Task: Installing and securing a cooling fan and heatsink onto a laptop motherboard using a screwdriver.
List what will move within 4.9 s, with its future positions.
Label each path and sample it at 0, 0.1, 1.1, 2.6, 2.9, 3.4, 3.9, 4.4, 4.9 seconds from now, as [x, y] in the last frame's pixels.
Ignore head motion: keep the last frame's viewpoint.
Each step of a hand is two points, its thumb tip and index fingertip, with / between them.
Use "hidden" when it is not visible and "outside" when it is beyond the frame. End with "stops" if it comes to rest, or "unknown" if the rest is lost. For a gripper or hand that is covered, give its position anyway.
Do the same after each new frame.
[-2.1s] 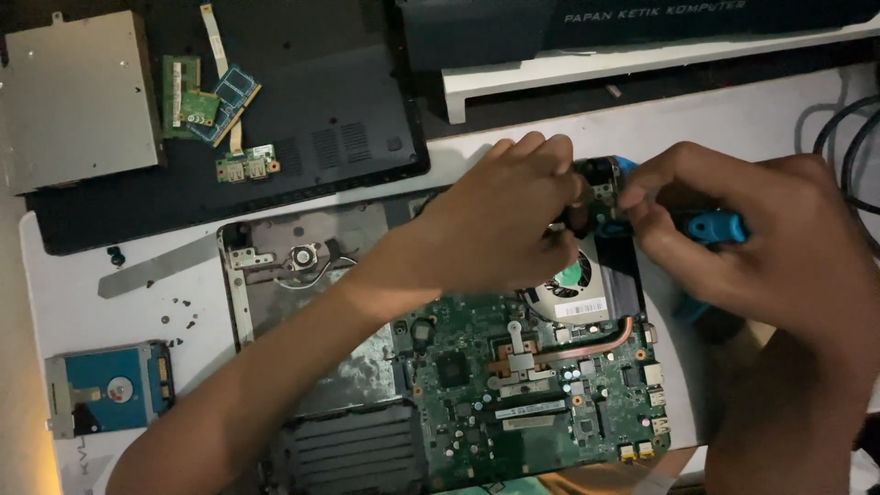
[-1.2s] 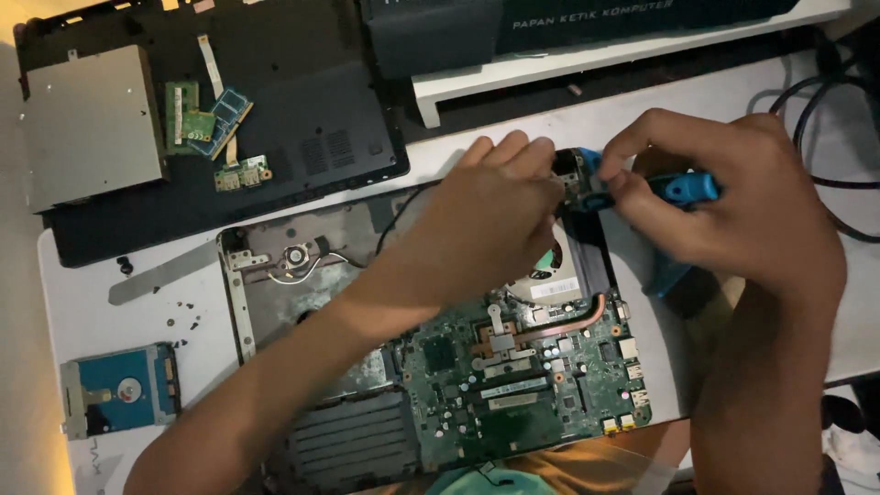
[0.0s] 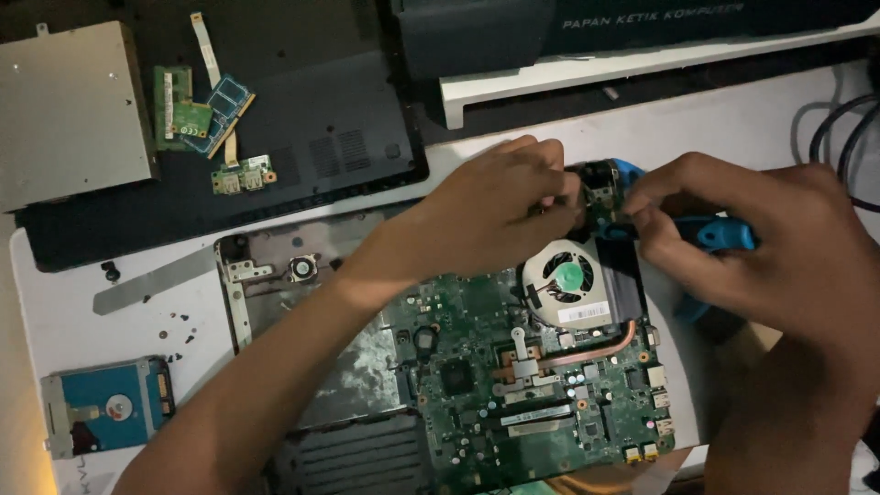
blue and black screwdriver: [681, 232] [679, 237] [632, 226] hidden hidden hidden hidden hidden hidden
left hand: [571, 217]/[549, 231] [570, 221]/[548, 231] [549, 194]/[569, 205] [592, 262]/[606, 221] [607, 249]/[610, 205] [591, 231]/[599, 202] [597, 259]/[606, 218] [592, 244]/[595, 211] [574, 232]/[591, 230]
right hand: [659, 241]/[647, 214] [654, 251]/[642, 223] [628, 222]/[654, 209] [606, 207]/[694, 199] [606, 203]/[652, 162] [586, 260]/[630, 184] [591, 224]/[634, 173] [561, 238]/[602, 180] [610, 217]/[631, 227]

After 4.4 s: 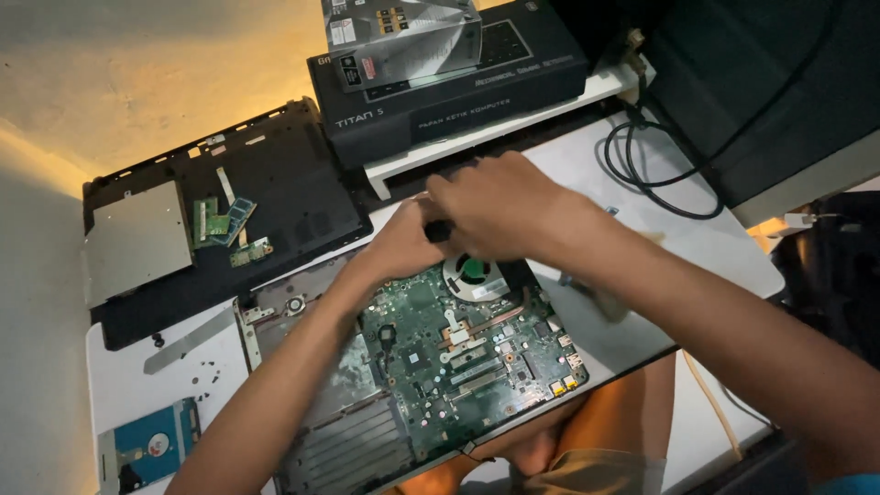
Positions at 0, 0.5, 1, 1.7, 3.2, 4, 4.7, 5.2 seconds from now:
blue and black screwdriver: hidden hidden hidden [512, 171] [513, 198] [523, 227] [517, 241] [506, 229]
left hand: [474, 245]/[474, 232] [461, 241]/[471, 238] [458, 243]/[471, 238] [494, 295]/[477, 232] [484, 314]/[470, 233] [475, 318]/[466, 245] [477, 319]/[458, 248] [474, 310]/[469, 249]
right hand: [446, 236]/[461, 204] [460, 210]/[481, 219] [465, 213]/[495, 226] [493, 165]/[504, 160] [506, 198]/[512, 192] [521, 244]/[519, 221] [516, 253]/[503, 237] [481, 245]/[485, 236]

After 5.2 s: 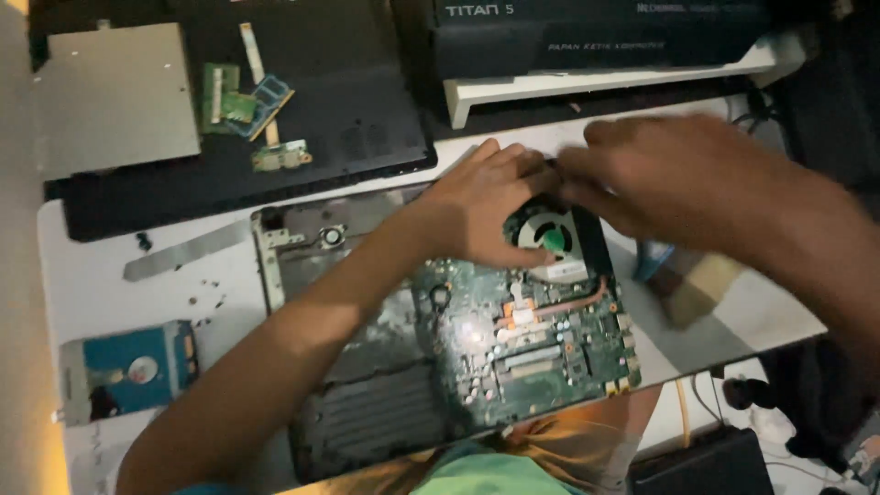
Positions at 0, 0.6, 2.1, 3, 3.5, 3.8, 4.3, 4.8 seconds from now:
blue and black screwdriver: [618, 178] [610, 156] [607, 179] [602, 181] [598, 182] [598, 180] [601, 186] [730, 176]
left hand: [543, 259]/[551, 183] [549, 250]/[554, 179] [544, 268]/[545, 197] [543, 274]/[539, 189] [539, 268]/[544, 204] [534, 268]/[541, 197] [543, 272]/[535, 202] [540, 267]/[544, 207]
right hand: [585, 192]/[590, 180] [612, 180]/[595, 130] [594, 177]/[595, 138] [598, 183]/[596, 154] [585, 186]/[604, 160] [574, 182]/[587, 170] [584, 198]/[591, 160] [681, 181]/[681, 139]

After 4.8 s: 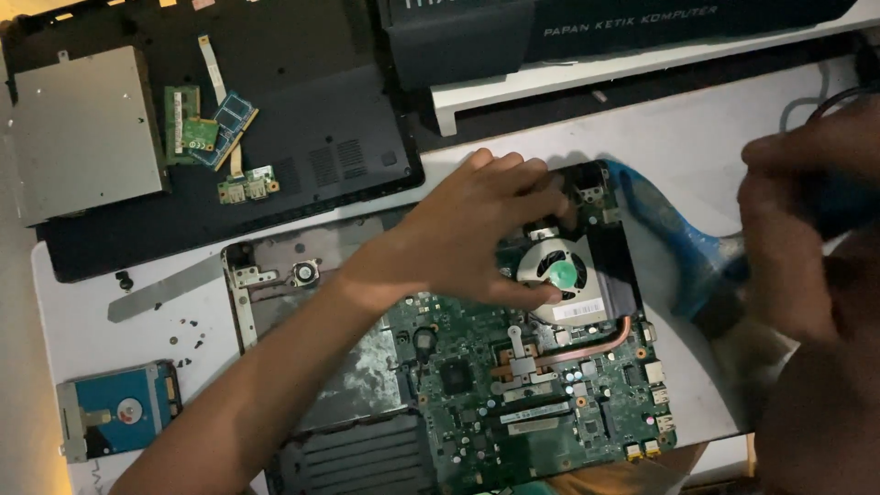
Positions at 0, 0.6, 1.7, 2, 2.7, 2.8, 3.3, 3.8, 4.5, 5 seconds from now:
blue and black screwdriver: [832, 203] hidden hidden hidden hidden hidden [693, 123] [681, 345] [653, 308] [633, 297]
left hand: [553, 297]/[565, 220] [552, 290]/[569, 230] [582, 290]/[567, 226] [599, 290]/[582, 207] [577, 328]/[558, 214] [572, 333]/[558, 231] [566, 321]/[565, 222] [543, 353]/[554, 308] [536, 325]/[552, 298] [536, 323]/[551, 294]
right hand: [753, 203]/[760, 144] [647, 199]/[651, 150] [631, 160]/[618, 143] [638, 152]/[618, 130] [634, 151]/[606, 121] [638, 186]/[594, 158] [698, 157]/[649, 101] [636, 353]/[662, 334] [625, 309]/[643, 293] [628, 308]/[628, 288]

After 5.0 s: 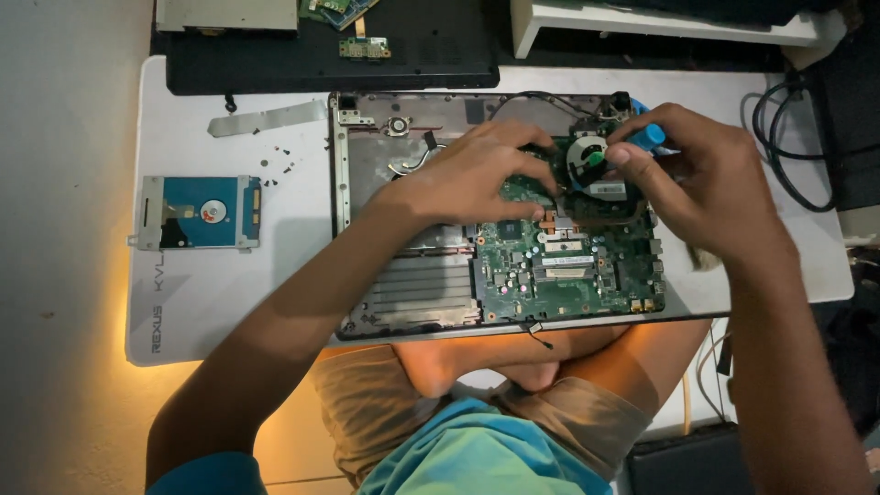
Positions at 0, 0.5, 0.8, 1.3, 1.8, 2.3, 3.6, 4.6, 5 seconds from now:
blue and black screwdriver: [622, 148] [619, 155] [597, 153] [602, 124] [607, 128] [602, 149] [600, 156] stops
left hand: [534, 215]/[547, 195] [536, 214]/[544, 193] [535, 211]/[538, 177] [532, 203]/[535, 163] [531, 199]/[544, 162] [534, 209]/[542, 182] [530, 228]/[542, 194] [548, 178]/[575, 158] [547, 183]/[569, 167]
right hand: [617, 157]/[618, 143] [629, 160]/[644, 155] [620, 172]/[596, 164] [588, 136]/[599, 125] [617, 150]/[597, 108] [587, 149]/[608, 120] [617, 182]/[602, 128] [613, 174]/[614, 133] [618, 179]/[605, 143]

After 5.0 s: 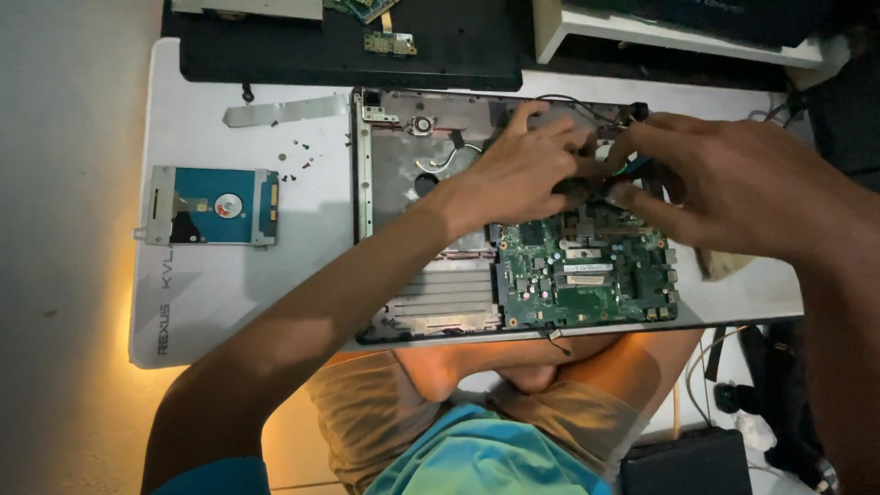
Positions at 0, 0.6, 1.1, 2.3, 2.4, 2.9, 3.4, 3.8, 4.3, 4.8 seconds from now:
blue and black screwdriver: [622, 170] hidden hidden [618, 215] [616, 216] [610, 222] [611, 220] hidden hidden hidden
left hand: [565, 196]/[587, 181] [565, 199]/[581, 184] [579, 207]/[581, 177] [542, 238]/[555, 225] [543, 239]/[554, 226] [540, 240]/[552, 226] [546, 250]/[549, 227] [541, 248]/[549, 217] [546, 251]/[561, 212] [538, 254]/[549, 214]
right hand: [643, 197]/[630, 161] [640, 171]/[635, 148] [621, 168]/[628, 158] [628, 220]/[620, 202] [625, 224]/[617, 204] [622, 227]/[614, 206] [622, 226]/[617, 208] [591, 233]/[645, 253] [576, 230]/[588, 203] [589, 225]/[593, 185]

